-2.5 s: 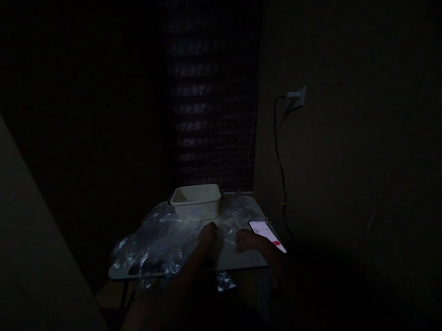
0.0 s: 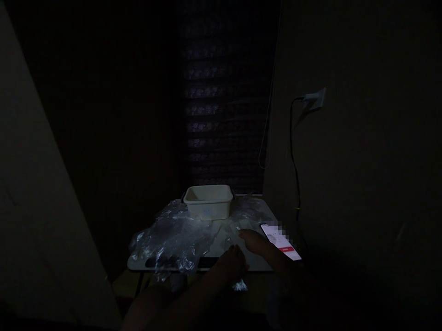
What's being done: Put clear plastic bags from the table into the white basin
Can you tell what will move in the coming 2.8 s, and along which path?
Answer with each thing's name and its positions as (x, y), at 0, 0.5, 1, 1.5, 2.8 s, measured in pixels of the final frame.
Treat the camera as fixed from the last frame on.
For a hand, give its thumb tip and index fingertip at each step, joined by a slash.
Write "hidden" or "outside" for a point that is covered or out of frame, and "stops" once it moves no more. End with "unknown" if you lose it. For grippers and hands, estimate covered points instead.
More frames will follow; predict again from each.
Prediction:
right hand: (246, 242)/(238, 239) (245, 252)/(239, 235) (249, 258)/(241, 240) (249, 260)/(240, 243) (247, 262)/(238, 244)

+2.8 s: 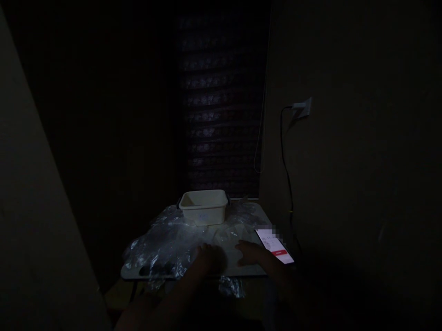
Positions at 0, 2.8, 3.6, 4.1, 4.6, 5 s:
clear plastic bag: (231, 253) (241, 253) (238, 253) stops
left hand: (222, 260)/(219, 254) (259, 300)/(260, 294) (262, 305)/(257, 300) (260, 294)/(262, 269) (263, 306)/(262, 276) (262, 307)/(263, 278)
right hand: (241, 268)/(232, 250) (253, 240)/(249, 234) (243, 234)/(241, 238) unknown

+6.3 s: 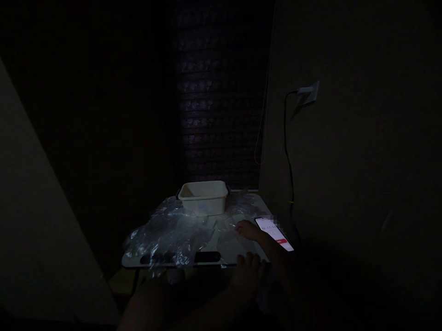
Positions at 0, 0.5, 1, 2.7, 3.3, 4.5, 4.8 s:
left hand: (263, 275)/(265, 262) (260, 275)/(267, 265) (239, 270)/(246, 260) (221, 250)/(222, 246) (222, 240)/(220, 240) (240, 247)/(237, 237) (239, 249)/(230, 235)
right hand: (240, 231)/(235, 233) (247, 230)/(241, 231) (254, 240)/(244, 238) (253, 237)/(250, 239) (250, 236)/(250, 238) (244, 239)/(241, 230) (240, 248)/(241, 236)

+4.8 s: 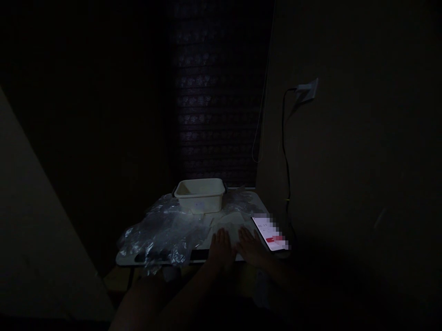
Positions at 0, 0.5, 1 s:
left hand: (235, 247)/(227, 233) (232, 239)/(229, 228) (231, 237)/(226, 226)
right hand: (236, 246)/(237, 234) (231, 237)/(231, 227) (234, 235)/(235, 225)

